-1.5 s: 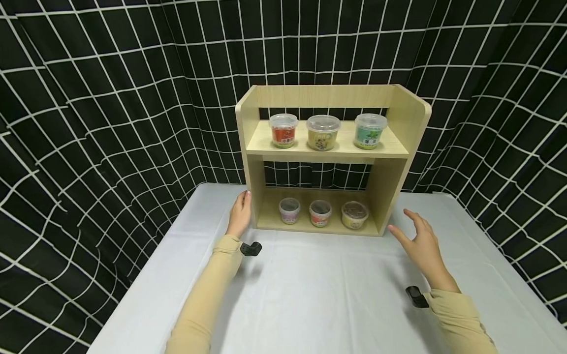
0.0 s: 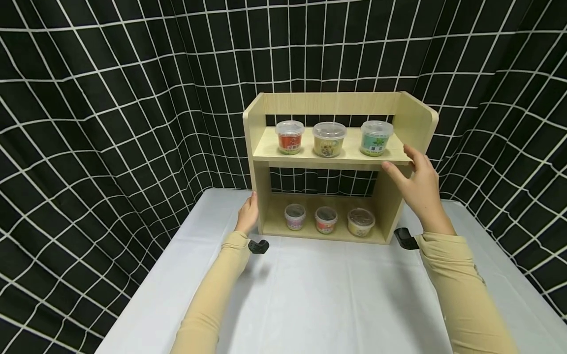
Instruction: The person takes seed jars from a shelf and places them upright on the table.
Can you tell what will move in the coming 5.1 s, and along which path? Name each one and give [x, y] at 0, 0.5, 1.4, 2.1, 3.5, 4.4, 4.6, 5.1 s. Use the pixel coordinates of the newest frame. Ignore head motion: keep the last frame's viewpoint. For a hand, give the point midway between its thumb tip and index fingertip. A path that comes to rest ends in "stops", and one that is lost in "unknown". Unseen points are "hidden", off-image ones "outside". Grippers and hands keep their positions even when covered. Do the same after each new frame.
seed jar with green label: [376, 138] [376, 138] [376, 138] [375, 138] [385, 138] [346, 168] [334, 179] [319, 201]
right hand: [401, 153] [394, 134] [387, 128] [387, 126] [397, 128] [357, 161] [345, 172] [327, 197]

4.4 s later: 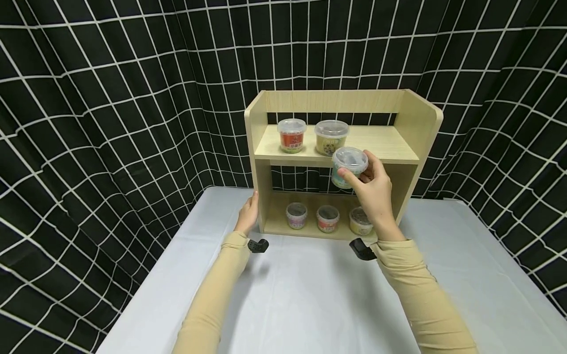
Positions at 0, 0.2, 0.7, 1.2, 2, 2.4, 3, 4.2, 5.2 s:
seed jar with green label: [348, 167] [337, 178] [321, 200] [307, 218] [294, 238] [293, 242] [293, 244] stops
right hand: [359, 159] [348, 171] [329, 196] [315, 214] [299, 235] [298, 238] [299, 240] [299, 243] [310, 199]

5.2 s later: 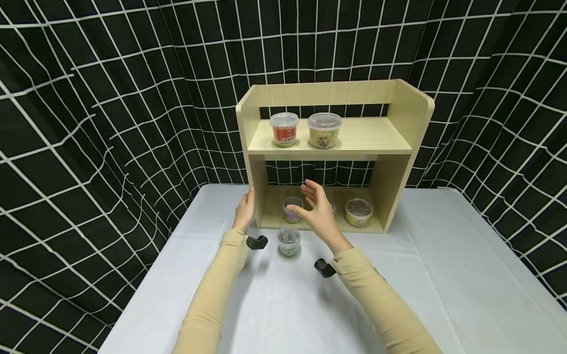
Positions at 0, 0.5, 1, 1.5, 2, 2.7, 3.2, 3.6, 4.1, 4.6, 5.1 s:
wide seed jar with yellow label: [324, 130] [324, 130] [324, 130] [324, 130] [324, 130] [324, 130] [325, 130] [324, 130] [326, 130] [324, 128] [322, 155]
right hand: [304, 193] [314, 157] [327, 131] [338, 119] [337, 120] [334, 123] [333, 125] [333, 125] [335, 124] [334, 122] [334, 151]

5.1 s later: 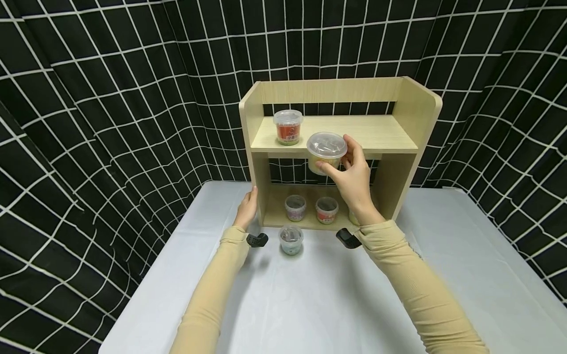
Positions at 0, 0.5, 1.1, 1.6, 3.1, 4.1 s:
wide seed jar with yellow label: [326, 153] [329, 185] [333, 209] [332, 224] [324, 238] [326, 241]
right hand: [338, 150] [341, 182] [345, 207] [343, 222] [334, 235] [335, 242]

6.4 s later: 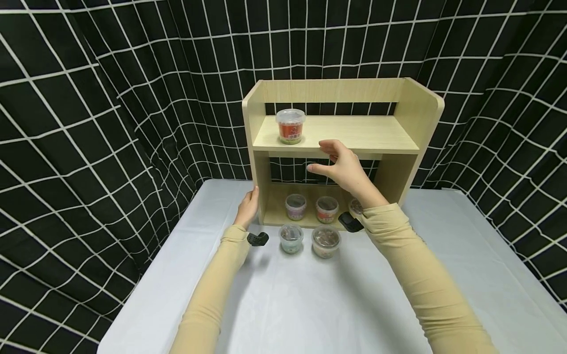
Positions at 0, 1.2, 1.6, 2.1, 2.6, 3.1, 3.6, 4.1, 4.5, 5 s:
seed jar with red label: [290, 126] [290, 126] [291, 127] [291, 126] [291, 126] [292, 126] [295, 123] [302, 148] [319, 169] [346, 199]
right hand: [320, 153] [305, 121] [300, 121] [299, 122] [299, 123] [300, 122] [303, 121] [314, 146] [331, 169] [358, 199]

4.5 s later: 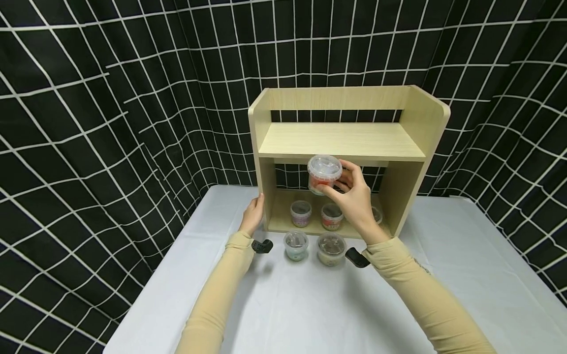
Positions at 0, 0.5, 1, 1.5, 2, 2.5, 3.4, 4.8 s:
seed jar with red label: [323, 174] [351, 204] [364, 225] [369, 236] [370, 244] [368, 248] stops
right hand: [336, 174] [362, 205] [375, 225] [379, 237] [380, 245] [380, 248] [376, 252] [389, 246]

